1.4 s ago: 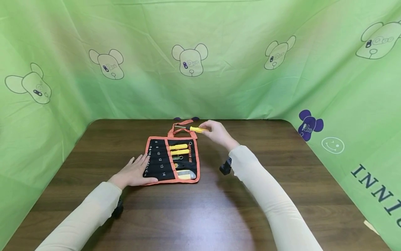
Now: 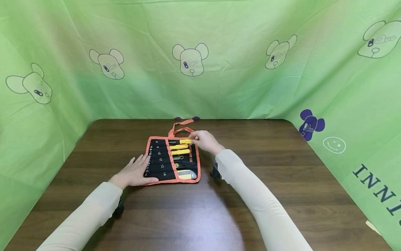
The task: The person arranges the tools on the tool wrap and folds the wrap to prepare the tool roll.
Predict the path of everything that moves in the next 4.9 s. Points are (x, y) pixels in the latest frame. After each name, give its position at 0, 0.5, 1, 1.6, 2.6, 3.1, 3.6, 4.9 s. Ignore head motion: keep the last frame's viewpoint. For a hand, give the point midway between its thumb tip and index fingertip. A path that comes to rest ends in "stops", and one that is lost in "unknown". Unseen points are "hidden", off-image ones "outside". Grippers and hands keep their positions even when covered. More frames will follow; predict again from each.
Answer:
right hand: (200, 140) (198, 139) (195, 140) (193, 140) (192, 143) (198, 167) (203, 177) (207, 157)

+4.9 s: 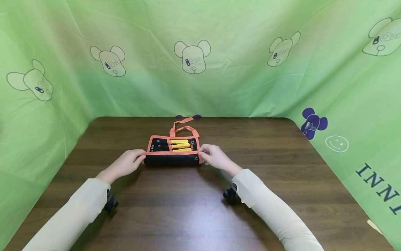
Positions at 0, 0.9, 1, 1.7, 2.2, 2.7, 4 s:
left hand: (157, 158) (162, 146) (162, 146) (164, 157) (161, 156) (161, 153) (167, 139)
right hand: (209, 155) (205, 146) (204, 146) (202, 152) (203, 154) (203, 147) (201, 143)

